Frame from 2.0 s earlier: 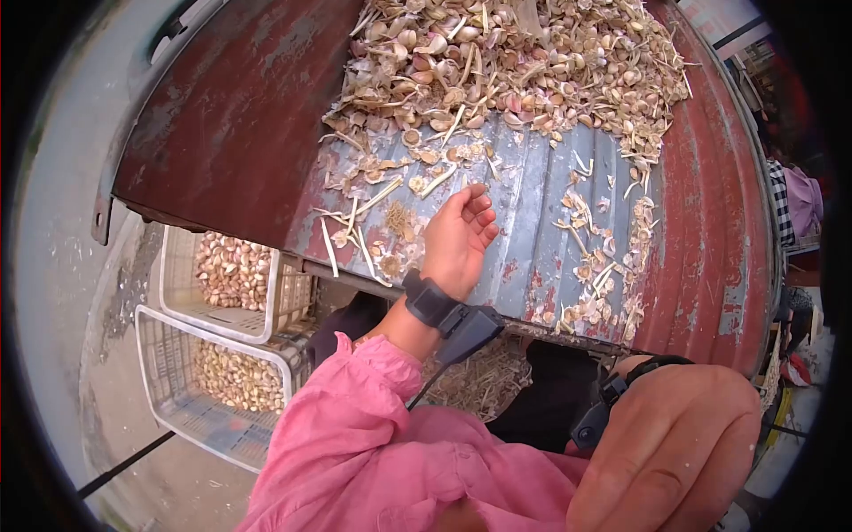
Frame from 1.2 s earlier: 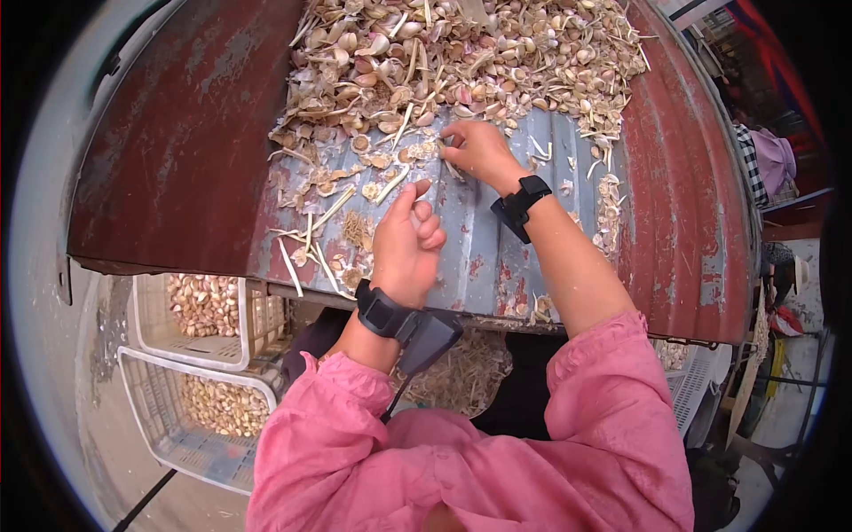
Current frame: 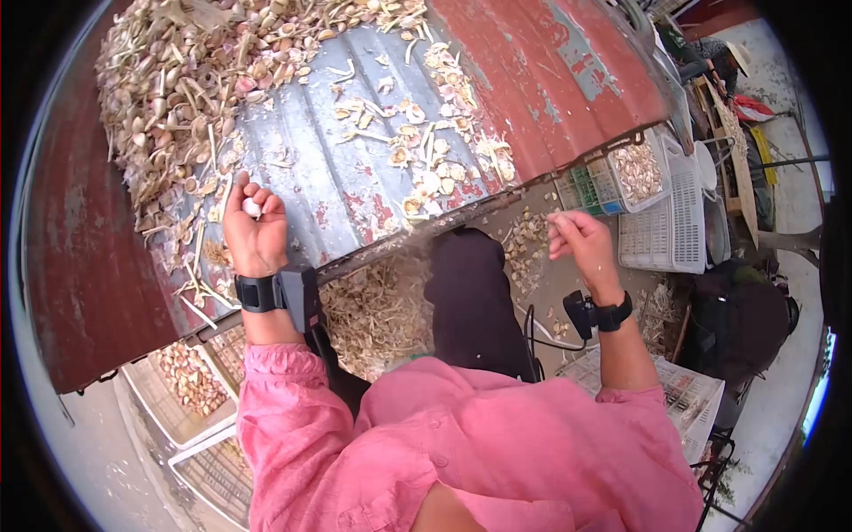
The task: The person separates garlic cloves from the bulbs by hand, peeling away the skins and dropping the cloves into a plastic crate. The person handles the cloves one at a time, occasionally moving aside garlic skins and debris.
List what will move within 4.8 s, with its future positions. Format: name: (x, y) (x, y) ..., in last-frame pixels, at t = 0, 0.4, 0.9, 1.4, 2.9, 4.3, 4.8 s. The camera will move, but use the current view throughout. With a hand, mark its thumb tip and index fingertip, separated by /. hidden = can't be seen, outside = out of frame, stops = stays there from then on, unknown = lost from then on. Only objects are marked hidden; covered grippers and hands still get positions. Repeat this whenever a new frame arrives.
white garlic clove: (252, 207) (262, 196) (271, 188) (276, 184) hidden hidden (246, 199)
tan garlic clove: hidden hidden (288, 95) (251, 130) hidden hidden (238, 172)
pale garlic clove: hidden hidden hidden hidden (229, 106) (245, 133) (236, 133)
left hand: (238, 181)/(243, 174) (244, 174)/(252, 165) (252, 168)/(262, 158) (255, 164)/(272, 151) (101, 349)/(123, 378) (113, 439)/(139, 469) (219, 164)/(237, 155)
right hand: (560, 220)/(550, 220) (306, 54)/(308, 55) (284, 99)/(278, 105) (250, 129)/(241, 149) (247, 97)/(247, 89) (262, 130)/(250, 118) (259, 128)/(246, 114)

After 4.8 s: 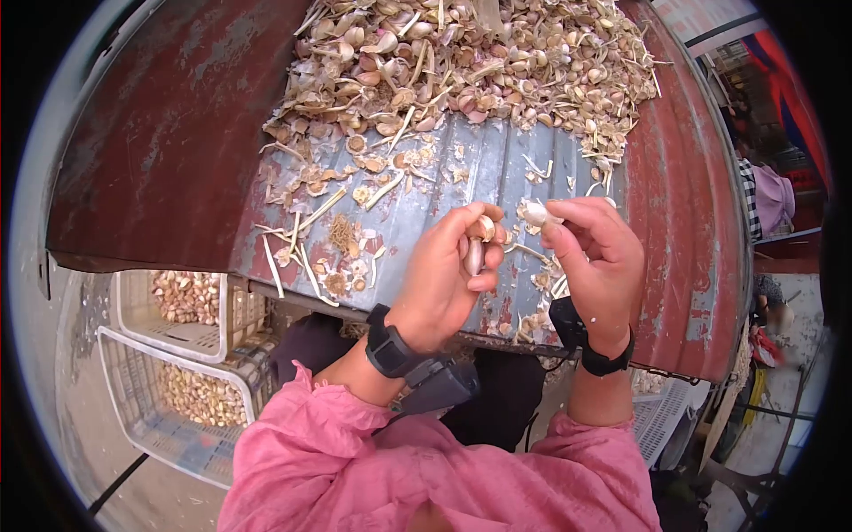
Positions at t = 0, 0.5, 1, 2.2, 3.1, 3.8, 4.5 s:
white garlic clove: (474, 257) (450, 246) (427, 237) (420, 237) (434, 246) hidden hidden
tan garlic clove: (485, 227) (454, 222) (427, 218) (417, 219) (432, 226) hidden hidden
pale garlic clove: (535, 213) (501, 219) (432, 194) hidden hidden hidden hidden
cream garlic clove: hidden hidden hidden hidden (449, 184) (444, 234) (451, 246)
left hand: (472, 200)/(496, 212) (487, 212)/(505, 217) (417, 185)/(441, 179) (404, 197)/(417, 189) (418, 202)/(436, 193) (434, 201)/(446, 201) (437, 208)/(458, 205)
right hand: (550, 227)/(552, 205) (498, 223)/(519, 230) (506, 264)/(500, 258) (458, 172)/(456, 165) (456, 194)/(443, 164) (477, 128)/(475, 117) (524, 159)/(510, 155)

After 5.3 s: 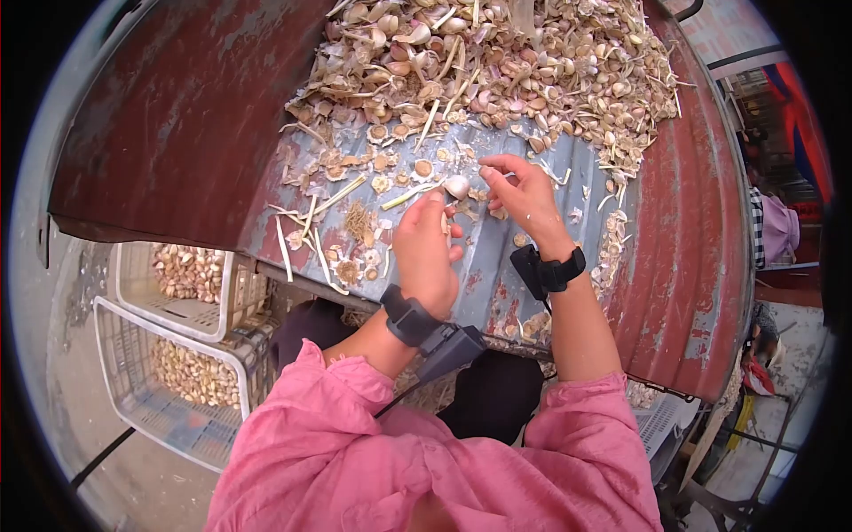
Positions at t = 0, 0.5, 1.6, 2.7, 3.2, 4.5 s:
white papery garlic piece: (457, 186) (488, 193) (547, 213) hidden hidden hidden
brownish garlic clove: hidden hidden hidden (538, 213) (524, 236) hidden
left hand: (437, 195)/(443, 190) (487, 199)/(485, 191) (468, 188)/(495, 199) (523, 224)/(528, 208) (529, 244)/(529, 220) (509, 213)/(516, 210)
right hand: (486, 176)/(483, 171) (504, 194)/(487, 175) (549, 225)/(565, 210) (539, 224)/(538, 197) (532, 245)/(533, 220) (538, 216)/(527, 204)

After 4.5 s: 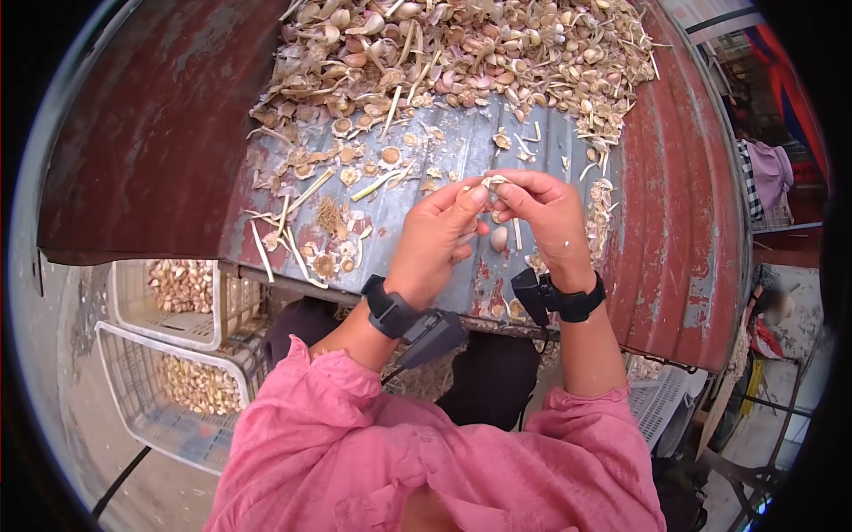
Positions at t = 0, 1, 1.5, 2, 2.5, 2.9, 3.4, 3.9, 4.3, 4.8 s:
garlic clove with dry skin: (493, 184) (473, 194) hidden hidden hidden hidden hidden hidden hidden hidden
large white garlic clove: hidden hidden hidden hidden hidden (483, 169) (505, 200) (500, 208) (514, 210) (627, 416)
slim garlic clove: hidden hidden hidden hidden hidden hidden hidden (544, 236) (534, 223) (499, 255)
left hand: (473, 190)/(482, 187) (457, 190)/(473, 201) (416, 278)/(435, 282) (119, 320)/(147, 292) (416, 154)/(437, 152) (440, 166)/(446, 160) (514, 205)/(513, 193) (493, 197)/(516, 213) (509, 202)/(518, 193) (627, 423)/(628, 409)
right hand: (505, 190)/(493, 178) (511, 238)/(518, 212) (451, 343)/(456, 306) (514, 346)/(516, 328) (380, 110)/(371, 93) (497, 172)/(485, 156) (515, 217)/(525, 190) (549, 235)/(539, 221) (545, 218)/(531, 209) (507, 247)/(498, 246)

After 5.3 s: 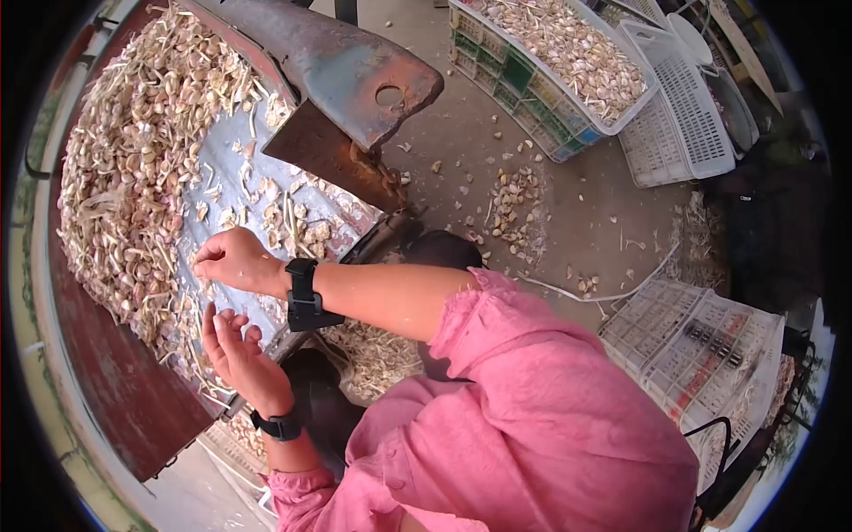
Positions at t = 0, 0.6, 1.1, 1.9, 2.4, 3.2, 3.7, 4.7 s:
slim garlic clove: (204, 297) (187, 284) (175, 307) (178, 315) (183, 308) hidden hidden hidden
pale garlic clove: hidden hidden hidden (155, 275) (175, 285) (175, 295) (189, 298) hidden
yellowish peeled garlic clove: hidden hidden hidden hidden hidden (187, 284) (197, 219) hidden
left hand: (214, 321)/(215, 306) (184, 287)/(192, 280) (170, 309)/(174, 295) (159, 312)/(169, 296) (176, 293)/(175, 280) (170, 299)/(173, 290) (184, 300)/(185, 290) (177, 298)/(179, 286)
right hand: (200, 273)/(201, 272) (188, 280)/(180, 277) (199, 239)/(199, 236) (161, 279)/(151, 273) (179, 282)/(170, 271) (169, 270)/(186, 286) (183, 233)/(189, 226) (168, 291)/(173, 292)

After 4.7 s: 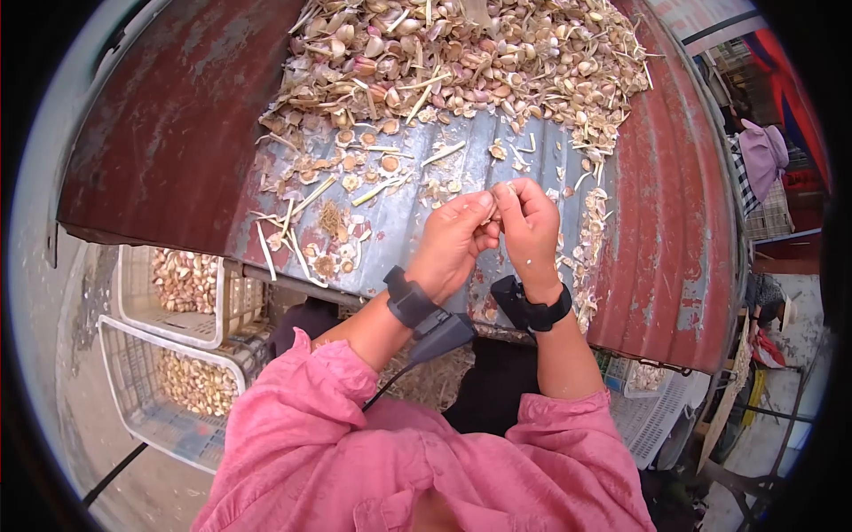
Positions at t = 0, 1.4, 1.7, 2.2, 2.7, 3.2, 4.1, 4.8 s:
pointed white garlic clove: hidden (498, 160) (431, 199) (426, 193) (422, 187) (417, 181) hidden hidden
garlic clove with loose skin: hidden hidden hidden (496, 164) (478, 196) (446, 249) hidden hidden
pink garlic clove: hidden hidden hidden hidden hidden (402, 202) (404, 205) (419, 212)
left hand: (483, 198)/(499, 200) (452, 173)/(471, 175) (432, 176)/(450, 176) (438, 175)/(446, 173) (372, 150)/(386, 149) (397, 159)/(421, 159) (395, 167)/(414, 168) (412, 177)/(425, 178)
right hand: (502, 192)/(498, 196) (519, 159)/(504, 151) (473, 116)/(474, 113) (508, 167)/(491, 151) (625, 526)/(613, 529) (457, 256)/(449, 229) (474, 113)/(472, 107) (485, 152)/(474, 142)

